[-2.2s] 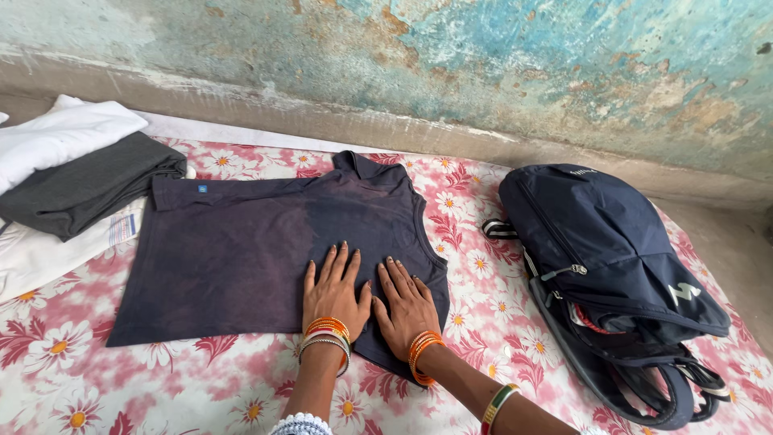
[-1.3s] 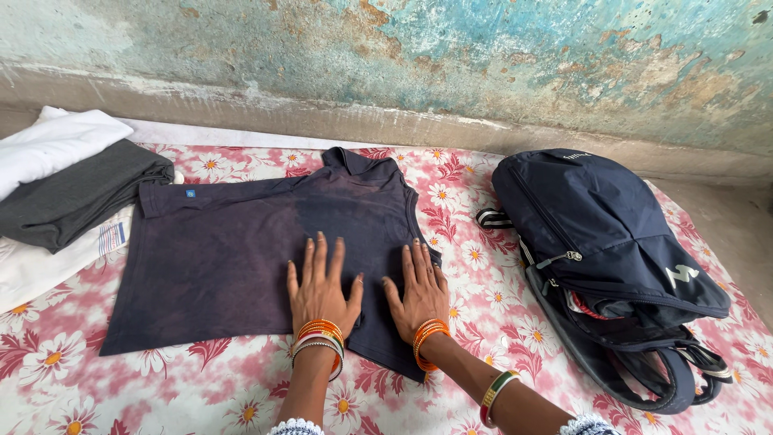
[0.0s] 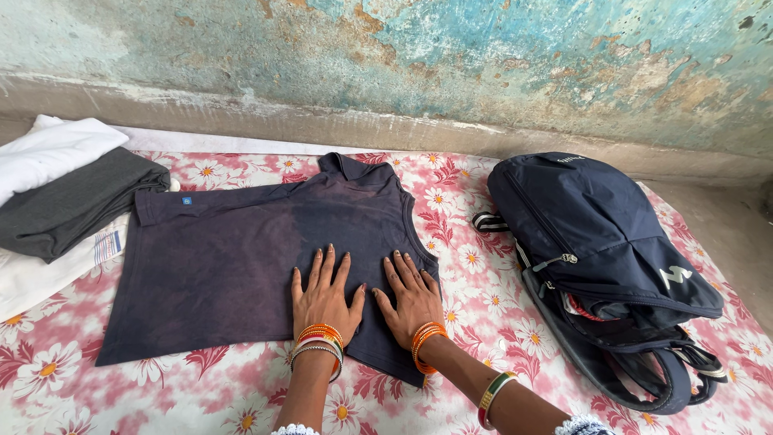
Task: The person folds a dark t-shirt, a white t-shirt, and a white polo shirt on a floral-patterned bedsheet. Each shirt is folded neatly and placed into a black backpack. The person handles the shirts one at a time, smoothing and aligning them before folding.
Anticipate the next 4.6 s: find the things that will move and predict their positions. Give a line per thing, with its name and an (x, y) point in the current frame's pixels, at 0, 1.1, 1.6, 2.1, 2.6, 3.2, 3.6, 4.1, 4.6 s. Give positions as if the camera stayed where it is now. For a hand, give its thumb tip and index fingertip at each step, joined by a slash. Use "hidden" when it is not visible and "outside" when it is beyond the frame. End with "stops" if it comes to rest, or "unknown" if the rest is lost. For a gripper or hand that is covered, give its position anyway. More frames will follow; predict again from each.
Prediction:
left hand: (362, 286)/(346, 254) (361, 284)/(341, 250) (362, 286)/(347, 254) (360, 287)/(344, 257) (347, 295)/(340, 264) (360, 360)/(360, 341) (374, 342)/(371, 328) (380, 336)/(376, 289) (358, 259)/(352, 259)
right hand: (375, 291)/(388, 257) (382, 289)/(392, 254) (380, 292)/(387, 260) (381, 292)/(387, 260) (389, 292)/(393, 261) (400, 358)/(411, 342) (415, 354)/(411, 336) (427, 274)/(419, 264) (416, 235)/(415, 227)

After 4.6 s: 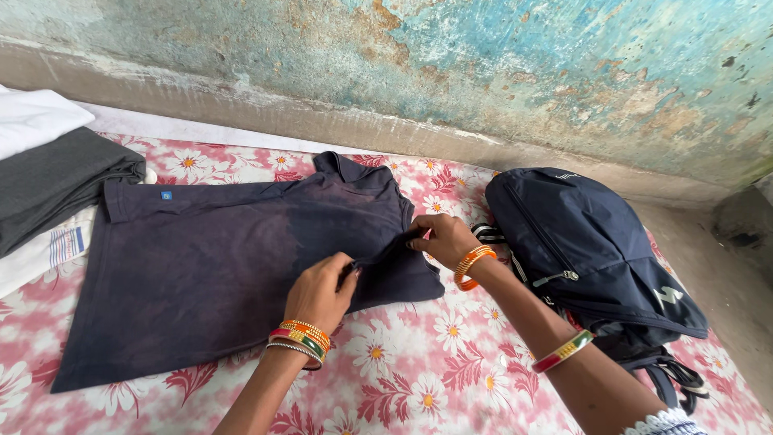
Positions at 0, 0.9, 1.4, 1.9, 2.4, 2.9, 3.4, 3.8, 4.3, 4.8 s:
dark navy t-shirt: (251, 268) (239, 263) (245, 257) (239, 253) (241, 257) (240, 252) (236, 251) (238, 242) (245, 242) (249, 240)
left hand: (356, 270)/(349, 269) (321, 256)/(317, 244) (330, 275)/(314, 267) (334, 258)/(322, 255) (327, 251)/(312, 243) (280, 275)/(258, 261) (216, 344)/(204, 318) (223, 304)/(209, 288) (155, 297)/(131, 279) (144, 258)/(118, 228)
right hand: (413, 245)/(411, 236) (406, 243)/(402, 233) (411, 270)/(422, 265) (378, 229)/(388, 228) (385, 231)/(389, 220) (328, 274)/(323, 252) (270, 328)/(274, 306) (273, 313)/(281, 296) (265, 274)/(274, 269) (314, 228)/(315, 203)

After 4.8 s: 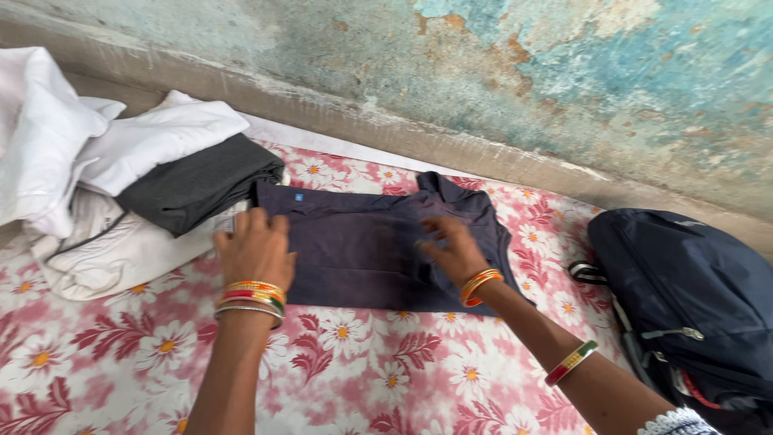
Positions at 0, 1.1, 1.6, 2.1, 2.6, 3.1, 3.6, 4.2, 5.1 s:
dark navy t-shirt: (374, 250) (372, 253) (370, 247) (371, 249) (380, 272) (392, 277) (383, 282) (379, 280) (388, 287)
left hand: (294, 255)/(280, 228) (455, 250)/(446, 242) (447, 253)/(441, 245) (419, 310)/(422, 294) (420, 344)/(422, 334) (444, 286)/(443, 270) (438, 265)/(436, 240) (444, 265)/(442, 235) (441, 287)/(448, 283)
right hand: (423, 247)/(425, 224) (503, 251)/(509, 253) (497, 267)/(496, 258) (501, 312)/(493, 303) (518, 348)/(503, 343) (488, 308)/(485, 302) (489, 256)/(466, 234) (503, 237)/(500, 219) (518, 308)/(508, 297)

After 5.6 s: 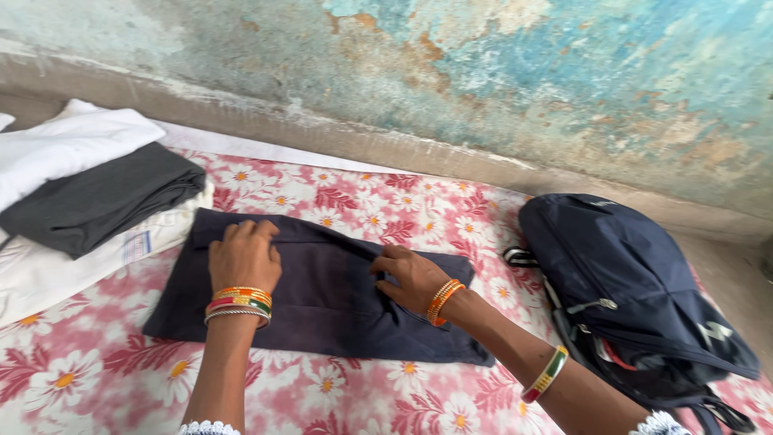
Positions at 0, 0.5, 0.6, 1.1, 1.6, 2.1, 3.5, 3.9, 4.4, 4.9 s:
dark navy t-shirt: (320, 294) (312, 293) (311, 294) (306, 294) (319, 300) (322, 298) (322, 296) (315, 299) (294, 296) (283, 292)
left hand: (273, 248)/(271, 234) (245, 233)/(242, 226) (239, 235)/(240, 226) (215, 240)/(218, 244) (251, 241)/(234, 229) (315, 274)/(324, 261) (411, 306)/(410, 298) (401, 303)/(403, 298) (295, 230)/(294, 227) (361, 323)/(348, 294)
right hand: (381, 286)/(374, 273) (349, 259)/(347, 245) (353, 255)/(354, 239) (375, 268)/(356, 251) (382, 255)/(378, 244) (398, 286)/(400, 276) (458, 313)/(481, 303) (453, 291)/(460, 282) (379, 248)/(372, 229) (375, 287)/(393, 260)

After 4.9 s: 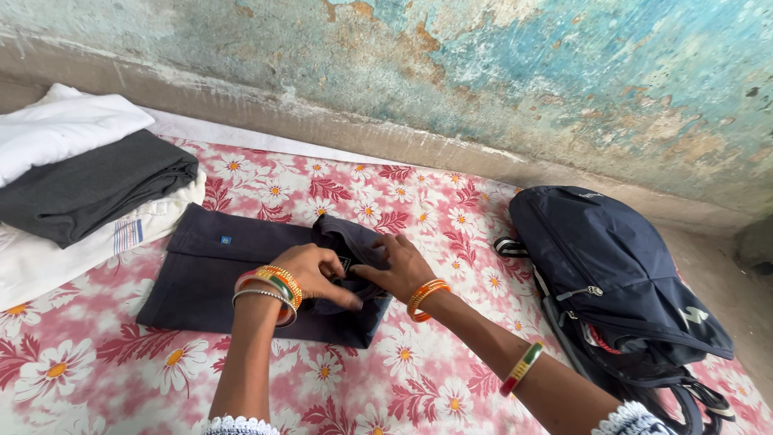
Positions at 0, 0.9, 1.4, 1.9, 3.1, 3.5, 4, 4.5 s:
dark navy t-shirt: (268, 278) (261, 276) (268, 272) (269, 274) (267, 274) (304, 269) (330, 278) (294, 281)
left hand: (347, 307)/(335, 279) (322, 309)/(310, 293) (318, 309)/(307, 296) (323, 306)/(313, 294) (326, 277)/(310, 266) (350, 275)/(338, 269) (283, 227)/(276, 228) (244, 211)/(237, 211)
right hand: (362, 272)/(380, 247) (354, 301)/(366, 292) (369, 324)/(363, 313) (375, 329)/(373, 317) (377, 282)/(382, 288) (400, 258)/(402, 258) (376, 226)/(389, 210) (305, 281)/(297, 271)

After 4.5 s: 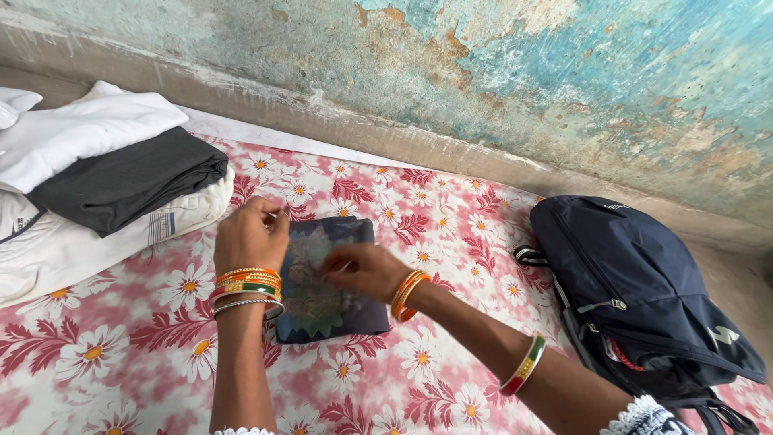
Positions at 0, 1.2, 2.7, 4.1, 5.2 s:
dark navy t-shirt: (326, 280) (389, 290) (429, 252) outside hidden
navy-black backpack: (635, 302) (635, 302) (635, 302) (660, 314) (629, 311)
left hand: (282, 211)/(275, 211) (354, 259)/(354, 239) (395, 242)/(384, 240) outside outside
right hand: (336, 280)/(328, 271) (423, 262)/(431, 238) (468, 250)/(463, 233) outside (739, 350)/(740, 337)

